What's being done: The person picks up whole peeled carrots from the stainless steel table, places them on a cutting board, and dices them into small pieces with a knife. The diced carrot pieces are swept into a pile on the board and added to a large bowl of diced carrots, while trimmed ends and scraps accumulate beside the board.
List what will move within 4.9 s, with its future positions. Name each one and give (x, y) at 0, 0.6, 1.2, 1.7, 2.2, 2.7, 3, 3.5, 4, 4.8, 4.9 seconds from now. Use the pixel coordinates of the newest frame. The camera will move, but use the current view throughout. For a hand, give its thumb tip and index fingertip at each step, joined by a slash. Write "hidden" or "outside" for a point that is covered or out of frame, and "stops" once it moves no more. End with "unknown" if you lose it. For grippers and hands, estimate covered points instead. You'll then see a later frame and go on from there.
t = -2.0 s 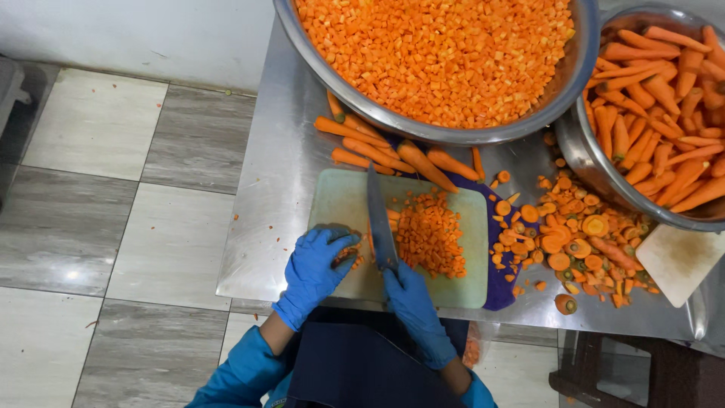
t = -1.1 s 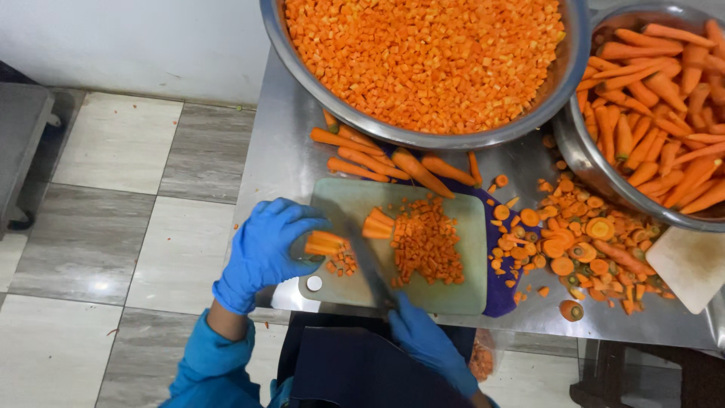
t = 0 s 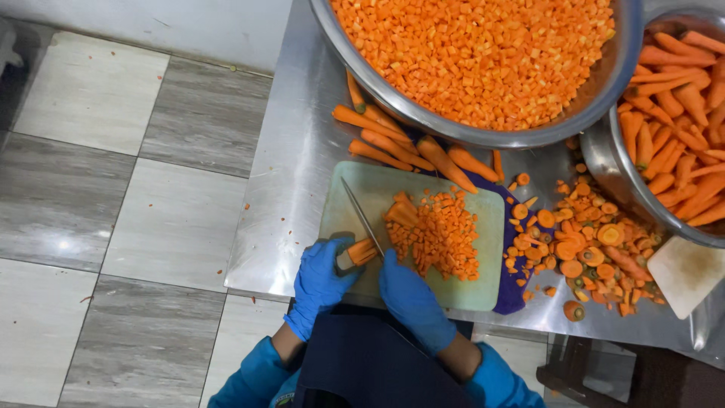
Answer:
kitchen knife: (367, 227) (358, 229) (350, 226) (352, 231) (350, 265) (388, 250) (375, 251) (366, 235) (363, 232) stops
bunch of carrot sticks: (361, 252) (359, 253) (355, 256) (348, 259) hidden hidden hidden hidden hidden hidden hidden
thick carrot slices: (401, 215) (401, 215) (401, 215) (401, 215) (401, 215) (404, 212) (390, 215) (365, 256) stops
left hand: (362, 269)/(351, 239) (359, 270)/(345, 241) (358, 271)/(344, 240) (360, 270)/(343, 240) (353, 242)/(346, 215) (407, 221)/(424, 193) (393, 233)/(411, 219) (343, 255)/(356, 227) (339, 245)/(360, 210) (327, 239)/(350, 212) (327, 238)/(348, 210)
right hand: (384, 272)/(389, 255) (375, 275)/(380, 251) (368, 270)/(374, 248) (368, 268)/(377, 254) (367, 291)/(375, 273) (393, 277)/(400, 266) (385, 279)/(392, 263) (393, 285)/(396, 265) (383, 280)/(388, 257) stops

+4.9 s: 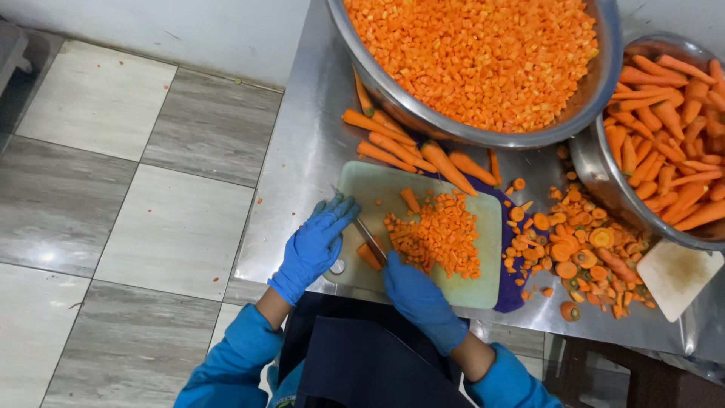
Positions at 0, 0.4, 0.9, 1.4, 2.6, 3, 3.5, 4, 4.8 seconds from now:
kitchen knife: (364, 230) (352, 234) (408, 234) (368, 228) (357, 224) (346, 225) (352, 241) (363, 253) (388, 225)
tapered carrot piece: (410, 201) (410, 201) (410, 201) (410, 201) (410, 201) (410, 201) (410, 201) (410, 201) (373, 248)
left hand: (335, 233)/(357, 206) (331, 238)/(349, 208) (368, 263)/(384, 236) (358, 260)/(358, 240) (355, 266)/(351, 238) (353, 262)/(350, 242) (336, 236)/(329, 220) (401, 196)/(423, 186) (378, 254)/(378, 238)
right hand: (385, 275)/(388, 255) (382, 278)/(383, 261) (413, 273)/(415, 264) (383, 273)/(389, 251) (367, 261)/(376, 244) (362, 266)/(369, 247) (368, 280)/(375, 263) (369, 280)/(386, 254) (402, 277)/(409, 244)

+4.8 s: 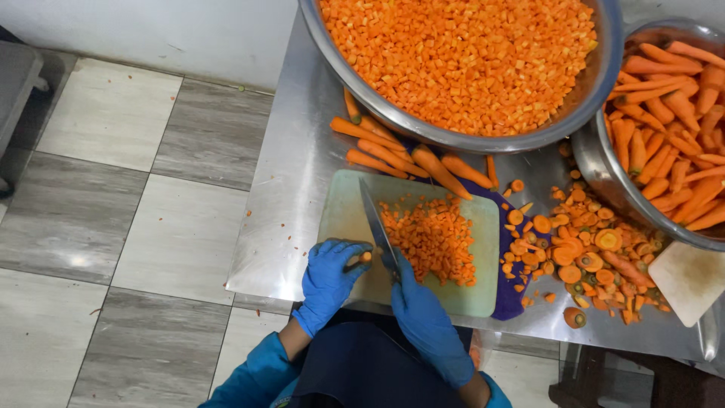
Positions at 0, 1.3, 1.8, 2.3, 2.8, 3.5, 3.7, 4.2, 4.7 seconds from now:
kitchen knife: (379, 233) (371, 258) (381, 259) (351, 248) (372, 234) (399, 239) (364, 241) (348, 247) (370, 243)
left hand: (369, 264)/(368, 247) (362, 259)/(373, 250) (349, 251)/(341, 226) (333, 250)/(333, 221) (341, 235)/(344, 214) (353, 261)/(370, 247) (340, 270)/(349, 243) (350, 272)/(322, 213) (350, 272)/(360, 244)
right hand: (394, 287)/(402, 252) (388, 300)/(393, 270) (401, 307)/(406, 281) (394, 289)/(379, 254) (392, 279)/(394, 252) (410, 278)/(413, 257) (388, 286)/(391, 261) (377, 294)/(377, 262) (391, 284)/(394, 254)

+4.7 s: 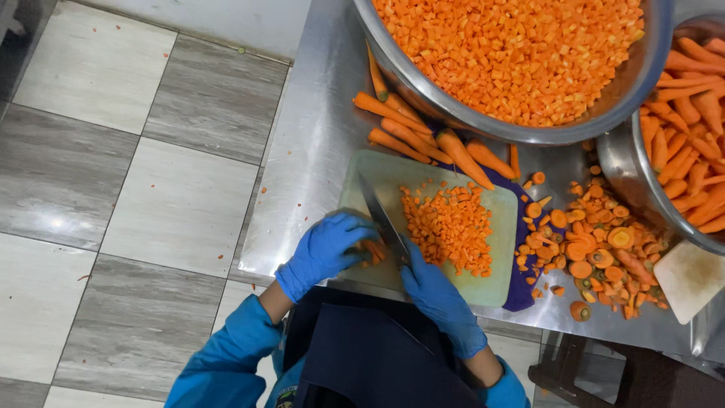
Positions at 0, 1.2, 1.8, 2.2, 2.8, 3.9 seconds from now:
kitchen knife: (385, 227) (375, 232) (378, 227) (366, 225) stops
left hand: (365, 256)/(379, 228) (373, 266)/(373, 250) (371, 262)/(374, 248) (369, 265)/(366, 256) (368, 264)/(364, 255) (362, 265)/(351, 255)
right hand: (404, 269)/(408, 240) (395, 280)/(400, 250) (391, 272)/(397, 254) (381, 268)/(388, 240) (378, 265)/(386, 242) (377, 265)/(385, 248)

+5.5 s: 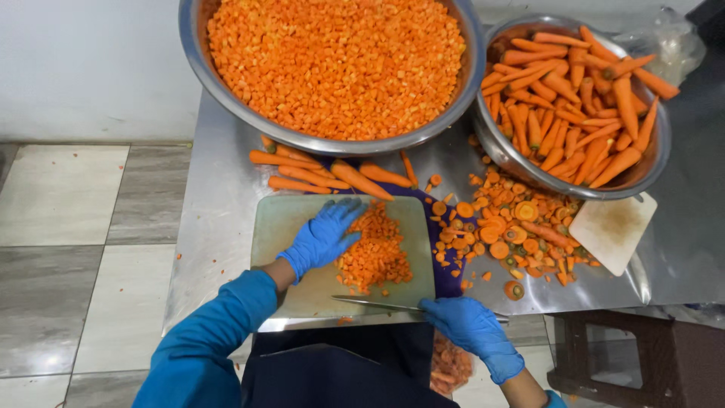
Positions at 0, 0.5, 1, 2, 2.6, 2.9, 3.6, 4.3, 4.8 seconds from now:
kitchen knife: (387, 305) (380, 304) (374, 291) (294, 242) (409, 219) (338, 243) (304, 233) (455, 216) (295, 244)
slender peeled carrot: (298, 186) (298, 186) (301, 184) (295, 278) (302, 268) (303, 272) (300, 267) (295, 270) (291, 272)
left hand: (364, 229)/(371, 192) (381, 223)/(390, 200) (307, 184)/(307, 166) (282, 294)/(284, 268) (289, 284)/(286, 271) (304, 284)/(297, 259) (299, 278)/(296, 251) (285, 288)/(279, 271) (288, 286)/(283, 265)
right hand: (426, 316)/(425, 307) (415, 307)/(414, 300) (409, 303)/(407, 295) (310, 275)/(312, 250) (401, 259)/(410, 239) (352, 278)/(356, 255) (313, 260)/(318, 242) (444, 258)/(461, 231) (314, 273)/(311, 237)

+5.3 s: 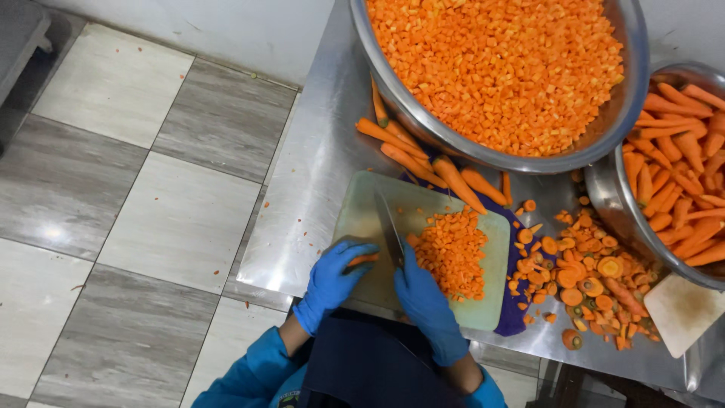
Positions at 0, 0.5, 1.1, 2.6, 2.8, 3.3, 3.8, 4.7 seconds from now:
kitchen knife: (391, 235) (383, 243) (374, 242) (369, 237) (368, 239) (370, 248) (388, 251) (372, 245)
slender peeled carrot: (362, 260) (379, 272) (382, 272) (377, 265) (373, 272) (362, 290) (373, 275) (365, 266)
left hand: (372, 268)/(376, 247) (382, 281)/(379, 260) (381, 280)/(379, 261) (377, 275)/(386, 248) (369, 271)/(393, 255) (368, 278)/(393, 262) (364, 282)/(371, 258) (356, 280)/(360, 263)
right hand: (395, 269)/(406, 238) (398, 294)/(404, 258) (394, 301)/(399, 267) (389, 297)/(394, 268) (390, 298)/(396, 271) (385, 293)/(392, 272) (399, 292)/(408, 276) (385, 289)/(396, 266)

